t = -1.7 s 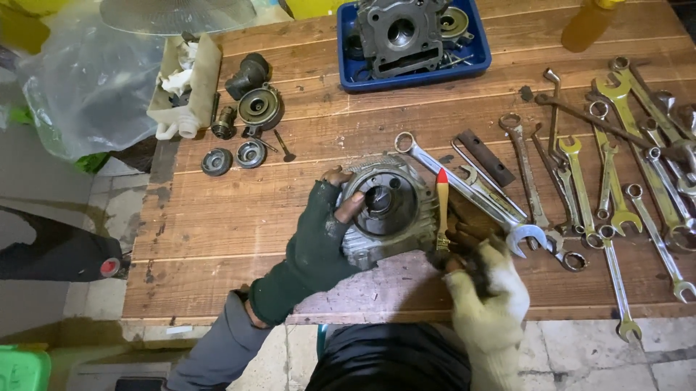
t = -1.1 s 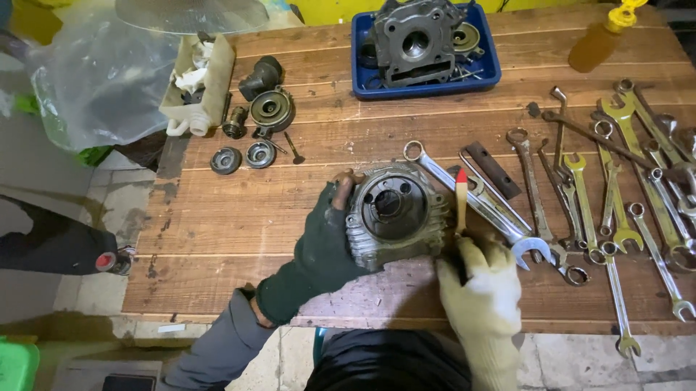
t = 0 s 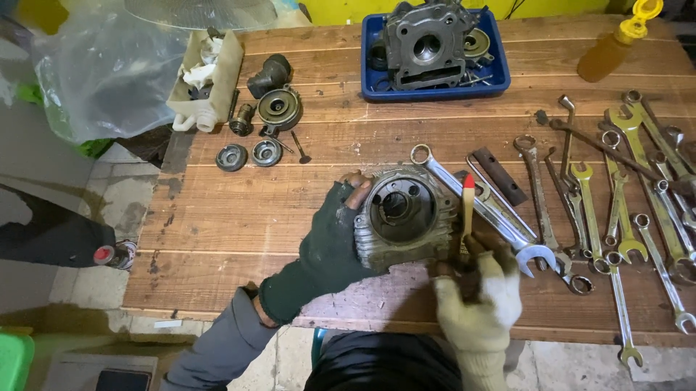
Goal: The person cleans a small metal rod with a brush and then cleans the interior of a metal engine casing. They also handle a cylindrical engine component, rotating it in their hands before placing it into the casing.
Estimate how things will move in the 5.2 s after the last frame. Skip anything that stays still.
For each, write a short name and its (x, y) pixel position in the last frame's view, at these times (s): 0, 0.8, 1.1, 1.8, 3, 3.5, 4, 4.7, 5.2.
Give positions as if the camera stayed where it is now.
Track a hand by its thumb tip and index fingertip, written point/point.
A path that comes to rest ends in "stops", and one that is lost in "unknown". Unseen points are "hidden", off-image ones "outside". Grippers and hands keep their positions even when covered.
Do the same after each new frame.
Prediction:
grey finned engine casing with round opening: (405, 218) (383, 169) stops
short steel camshaft: (242, 119) (242, 119) (242, 119) (242, 119) (239, 117) (210, 134) (266, 113) (441, 46) (440, 49)
left hand: (399, 257)/(362, 189) (390, 210)/(360, 139) (374, 196)/(353, 133) (292, 136)/(285, 122) (290, 138)/(286, 132) (287, 165)/(287, 156) unknown
right hand: (443, 265)/(475, 244) (402, 201)/(412, 172) (400, 190)/(418, 143) (439, 203)/(434, 137) (676, 17)/outside (677, 4)/outside outside (533, 8)/outside (529, 1)/outside

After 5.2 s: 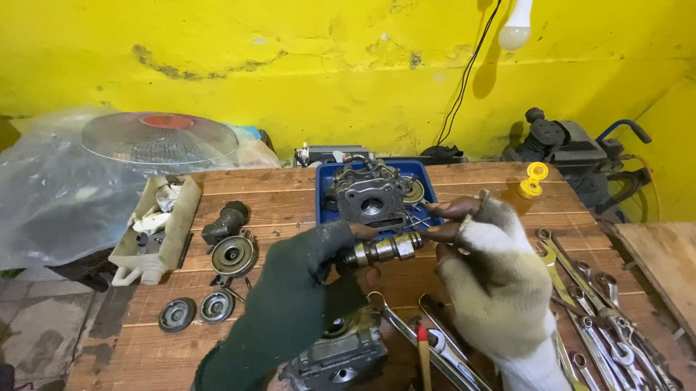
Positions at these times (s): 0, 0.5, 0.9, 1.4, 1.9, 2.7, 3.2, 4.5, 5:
short steel camshaft: (383, 250) (378, 248) (373, 246) (380, 256) (371, 249) (368, 228) (376, 232) (380, 243) (378, 234)
left hand: (376, 274)/(375, 231) (373, 266)/(373, 231) (365, 263)/(368, 235) (365, 275)/(369, 238) (363, 265)/(362, 236) (346, 241)/(360, 225) (348, 237)/(371, 227) (376, 265)/(375, 230) (372, 258)/(366, 223)
right hand: (449, 252)/(438, 229) (439, 250)/(423, 231) (441, 254)/(429, 249) (434, 274)/(405, 240) (432, 256)/(420, 247) (431, 240)/(411, 224) (419, 255)/(412, 202) (434, 242)/(422, 225) (446, 265)/(403, 208)

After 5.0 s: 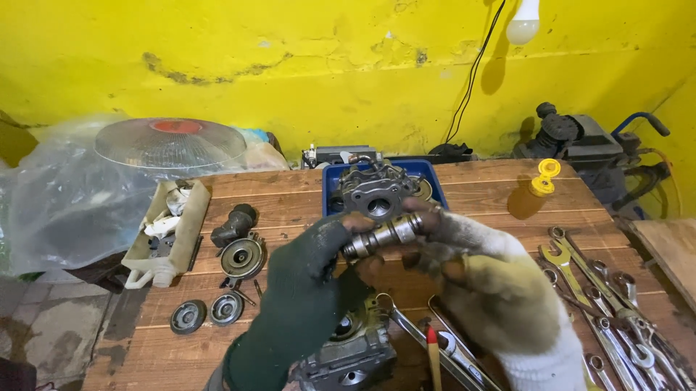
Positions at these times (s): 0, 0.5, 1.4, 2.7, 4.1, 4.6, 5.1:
short steel camshaft: (383, 236) (380, 236) (379, 227) (398, 256) (386, 236) stops
left hand: (377, 261)/(371, 225) (371, 260)/(372, 226) (368, 246)/(366, 222) (386, 282)/(382, 241) (378, 263)/(372, 223) (373, 255)/(373, 225) (359, 241)/(389, 239)
right hand: (452, 268)/(408, 210) (440, 254)/(434, 232) (442, 272)/(427, 217) (443, 269)/(426, 233) (450, 270)/(441, 231) (436, 255)/(416, 240) (426, 248)/(447, 244)

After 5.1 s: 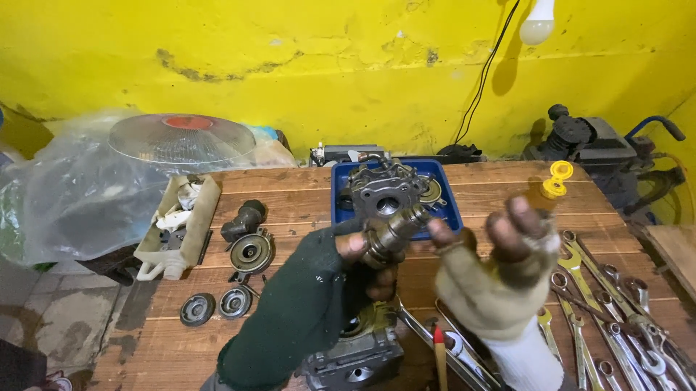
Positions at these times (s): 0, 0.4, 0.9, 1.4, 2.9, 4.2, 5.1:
short steel camshaft: (394, 235) (403, 234) (404, 253) (416, 261) (394, 215) (379, 224) (352, 209)
left hand: (371, 237)/(399, 236) (380, 244)/(401, 236) (407, 272)/(403, 230) (409, 287)/(404, 249) (375, 243)/(406, 234) (388, 253)/(387, 222) (366, 234)/(364, 218)
right hand: (436, 246)/(459, 242) (417, 252)/(418, 255) (452, 259)/(437, 235) (444, 269)/(430, 240) (404, 253)/(418, 240) (419, 279)/(422, 231) (435, 281)/(449, 217)

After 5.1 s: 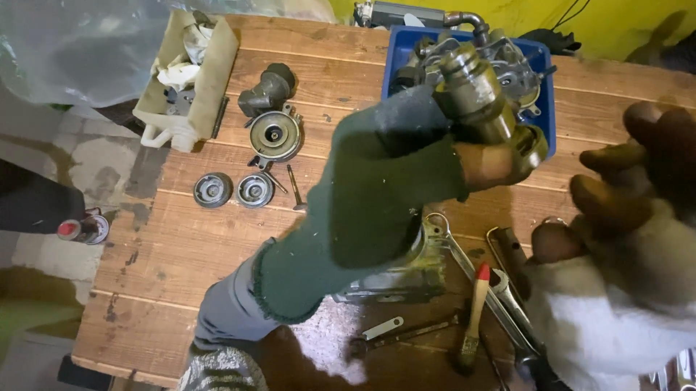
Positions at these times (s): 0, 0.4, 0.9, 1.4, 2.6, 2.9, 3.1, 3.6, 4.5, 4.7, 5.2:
short steel camshaft: (489, 109) (472, 104) (493, 144) (497, 137) (521, 147) (523, 163) (519, 165) (508, 162) (496, 148) (503, 155) (514, 165)
left hand: (507, 166)/(509, 133) (487, 140)/(489, 91) (487, 169)/(500, 130) (509, 163)/(509, 137) (537, 157)/(511, 169) (533, 172)/(516, 189) (529, 175)/(514, 189) (517, 178)/(514, 175) (510, 153)/(499, 174) (509, 158)/(502, 175) (515, 183)/(514, 176)
right hand: (541, 236)/(628, 150) outside outside outside (592, 247)/(601, 181) (577, 239)/(582, 172) (566, 239)/(573, 173) (561, 248)/(562, 221) (551, 213)/(610, 178) (503, 207)/(512, 216) (545, 255)/(527, 193)

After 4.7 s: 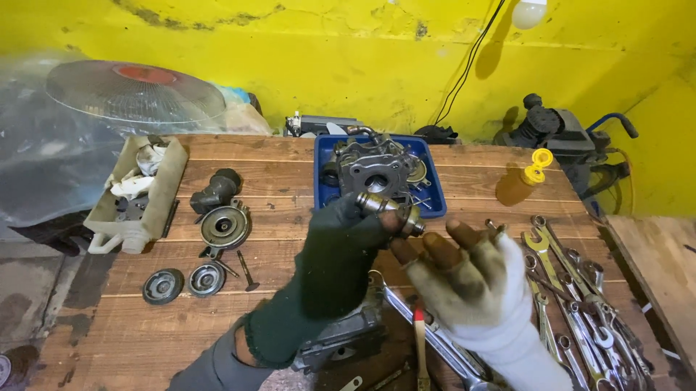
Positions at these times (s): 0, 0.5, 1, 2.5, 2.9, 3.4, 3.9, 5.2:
left hand: (393, 214)/(394, 226) (399, 228)/(399, 225) (393, 225)/(395, 205) (385, 211)/(385, 221) (385, 219)/(388, 225) (392, 221)/(395, 185) (398, 227)/(395, 228) (392, 225)/(392, 225)
right hand: (407, 250)/(408, 252) (432, 274)/(414, 236) (450, 293)/(403, 262) (419, 235)/(414, 239) (432, 274)/(409, 228) (452, 298)/(417, 260) (442, 255)/(438, 222) (433, 274)/(405, 231)

